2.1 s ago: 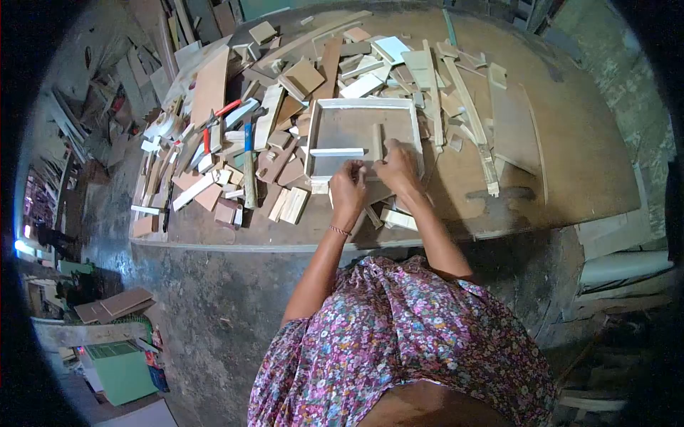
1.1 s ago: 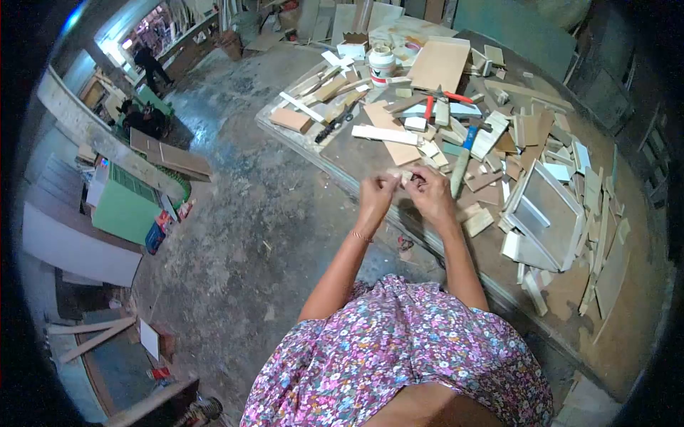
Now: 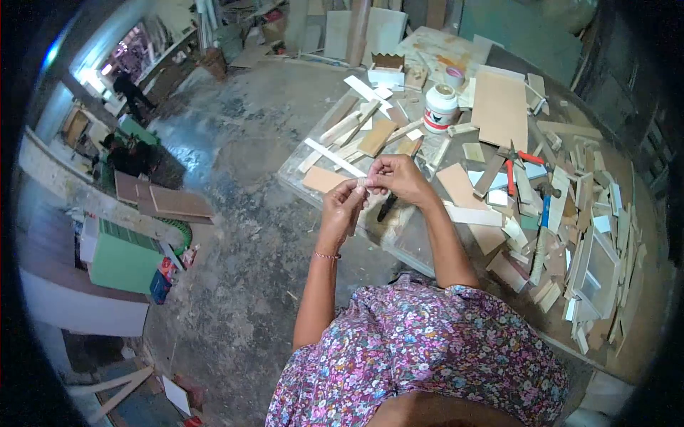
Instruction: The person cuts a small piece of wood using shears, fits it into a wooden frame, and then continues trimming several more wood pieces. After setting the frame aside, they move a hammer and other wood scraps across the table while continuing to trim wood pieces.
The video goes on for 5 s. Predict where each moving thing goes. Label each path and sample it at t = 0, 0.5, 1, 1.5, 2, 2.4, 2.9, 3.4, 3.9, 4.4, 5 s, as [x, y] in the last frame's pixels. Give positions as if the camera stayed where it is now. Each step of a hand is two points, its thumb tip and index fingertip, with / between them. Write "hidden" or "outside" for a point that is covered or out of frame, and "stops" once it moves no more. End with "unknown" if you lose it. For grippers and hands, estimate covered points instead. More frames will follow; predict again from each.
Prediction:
small wooden strip: [361, 188] [391, 147] [368, 137] [356, 128] [380, 127] [436, 152] [453, 173] [465, 173] [467, 178] [467, 176] [472, 167]
black-handled metal shears: [411, 178] [411, 178] [411, 178] [410, 174] [415, 168] [453, 184] [467, 199] [481, 191] [482, 194] [482, 192] [489, 189]
left hand: [365, 191]/[366, 183] [392, 151]/[396, 143] [371, 137]/[376, 135] [359, 132]/[360, 123] [385, 131]/[385, 123] [432, 150]/[439, 150] [460, 170]/[464, 170] [474, 174]/[474, 176] [473, 176]/[469, 183] [472, 174]/[469, 181] [477, 160]/[481, 167]
right hand: [368, 179]/[372, 179] [421, 173]/[421, 173] [398, 183]/[409, 184] [399, 179]/[407, 182] [410, 179]/[413, 176] [429, 203]/[463, 192] [448, 222]/[479, 206] [467, 214]/[494, 198] [466, 216]/[492, 202] [466, 213]/[491, 201] [468, 203]/[497, 197]

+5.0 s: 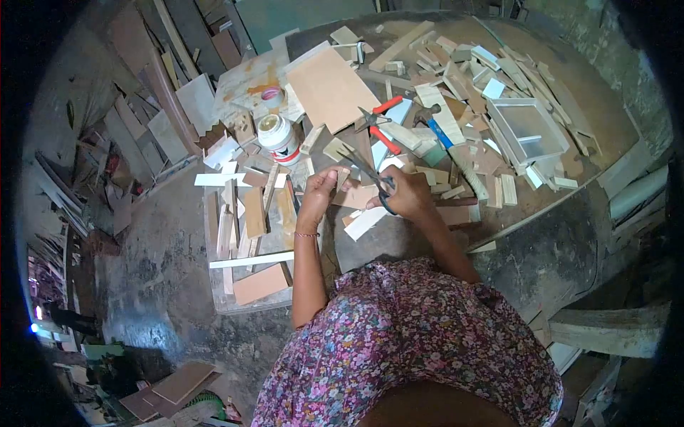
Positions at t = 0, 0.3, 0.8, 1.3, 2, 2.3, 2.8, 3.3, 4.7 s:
left hand: [339, 169]/[349, 169] [341, 174]/[343, 168] [348, 180]/[349, 171] [352, 179]/[354, 172] [349, 180]/[351, 180] [348, 175]/[353, 173] [346, 170]/[352, 173] [348, 172]/[352, 170] [354, 178]/[356, 172]

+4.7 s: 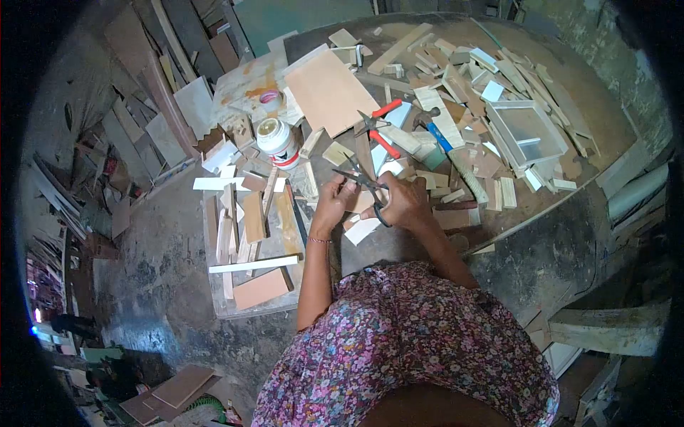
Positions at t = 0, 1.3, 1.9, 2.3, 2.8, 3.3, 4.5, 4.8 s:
small wooden strip: [348, 188] [351, 186] [351, 183] [348, 188] [350, 188] [348, 191] [341, 180] [337, 181]
black-handled metal shears: [368, 184] [370, 186] [372, 183] [369, 186] [370, 186] [369, 187] [339, 198] [362, 182]
left hand: [355, 183]/[356, 177] [353, 183]/[355, 180] [354, 184]/[357, 180] [354, 186]/[356, 183] [352, 183]/[356, 188] [350, 182]/[352, 194] [341, 180]/[347, 173] [342, 184]/[340, 175]
right hand: [363, 219]/[384, 183] [366, 220]/[382, 183] [368, 214]/[385, 185] [368, 219]/[386, 183] [366, 217]/[384, 186] [366, 217]/[383, 186] [343, 229]/[359, 193] [357, 214]/[377, 185]

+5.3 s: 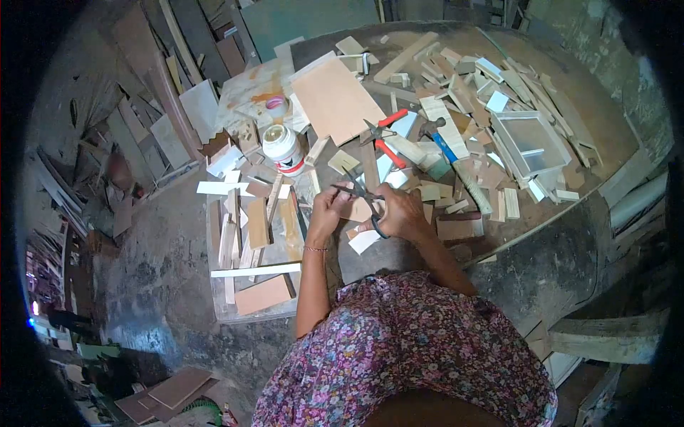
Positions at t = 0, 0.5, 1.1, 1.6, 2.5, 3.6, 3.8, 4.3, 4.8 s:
small wooden strip: [345, 193] [347, 196] [345, 202] [348, 204] [351, 198] [352, 202] [346, 204] [296, 224] [243, 237]
black-handled metal shears: [366, 196] [367, 198] [365, 202] [367, 203] [368, 197] [384, 198] [381, 195] [337, 226] [258, 230]
left hand: [346, 194]/[349, 187] [351, 193]/[354, 188] [349, 201]/[354, 197] [352, 202]/[355, 202] [355, 195]/[355, 195] [336, 181]/[355, 176] [338, 189]/[348, 181] [298, 211]/[295, 206] [246, 229]/[246, 222]
right hand: [361, 232]/[381, 193] [364, 232]/[380, 198] [363, 235]/[379, 206] [364, 231]/[379, 204] [359, 228]/[379, 201] [368, 210]/[381, 203] [370, 210]/[374, 208] [327, 242]/[335, 225] [260, 263]/[270, 225]

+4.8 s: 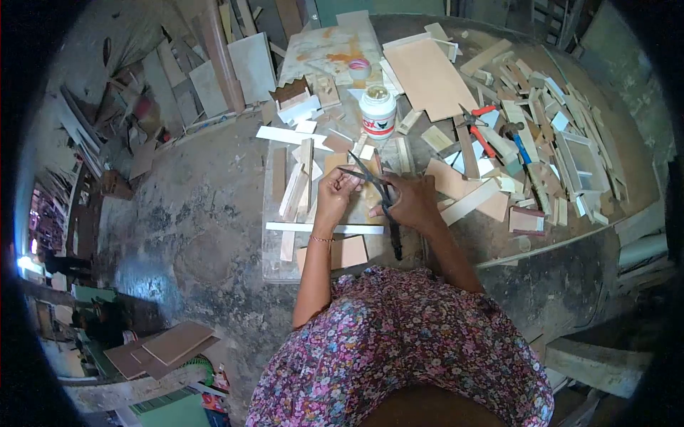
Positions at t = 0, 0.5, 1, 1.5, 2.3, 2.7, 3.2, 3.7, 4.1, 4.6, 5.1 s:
small wooden strip: [351, 187] [351, 176] [361, 170] [354, 171] [354, 171] [355, 172] [350, 174] [353, 181] [361, 184] [363, 182] [375, 168]
black-handled metal shears: [374, 181] [374, 177] [387, 176] [379, 173] [376, 172] [378, 171] [384, 163] [373, 170] [378, 167] [383, 166] [401, 154]
left hand: [357, 178]/[358, 171] [357, 171]/[357, 161] [367, 174]/[372, 161] [362, 171]/[362, 157] [364, 173]/[363, 162] [366, 170]/[367, 162] [356, 159]/[364, 155] [358, 165]/[361, 159] [365, 164]/[368, 166] [368, 162]/[373, 163] [369, 150]/[383, 151]
right hand: [372, 217]/[386, 179] [365, 211]/[382, 173] [382, 205]/[397, 170] [375, 209]/[394, 165] [366, 207]/[388, 164] [367, 204]/[389, 166] [373, 194]/[395, 163] [364, 201]/[386, 160] [371, 194]/[389, 158] [375, 193]/[393, 161] [382, 165]/[390, 149]

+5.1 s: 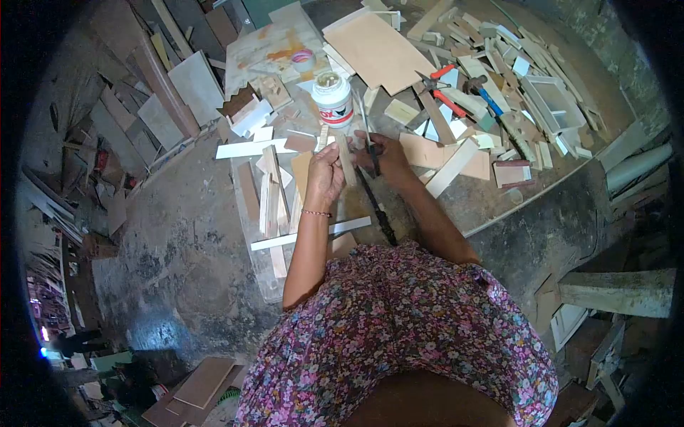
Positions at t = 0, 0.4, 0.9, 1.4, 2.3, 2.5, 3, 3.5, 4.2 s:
black-handled metal shears: [369, 139] [364, 144] [356, 152] [353, 157] stops
left hand: [334, 143]/[349, 140] [337, 144]/[350, 142] [333, 144]/[336, 143] [337, 152]/[334, 154] [336, 156]/[332, 157] [339, 158]/[334, 160] [337, 160]/[334, 163] [342, 161]/[338, 163] [337, 157]/[335, 159]
right hand: [352, 156]/[356, 135] [350, 163]/[354, 142] [352, 185]/[369, 142] [352, 191]/[366, 147] [349, 190]/[362, 152] [346, 194]/[362, 152] [359, 188]/[361, 153] [356, 190]/[362, 158] [350, 193]/[361, 156]

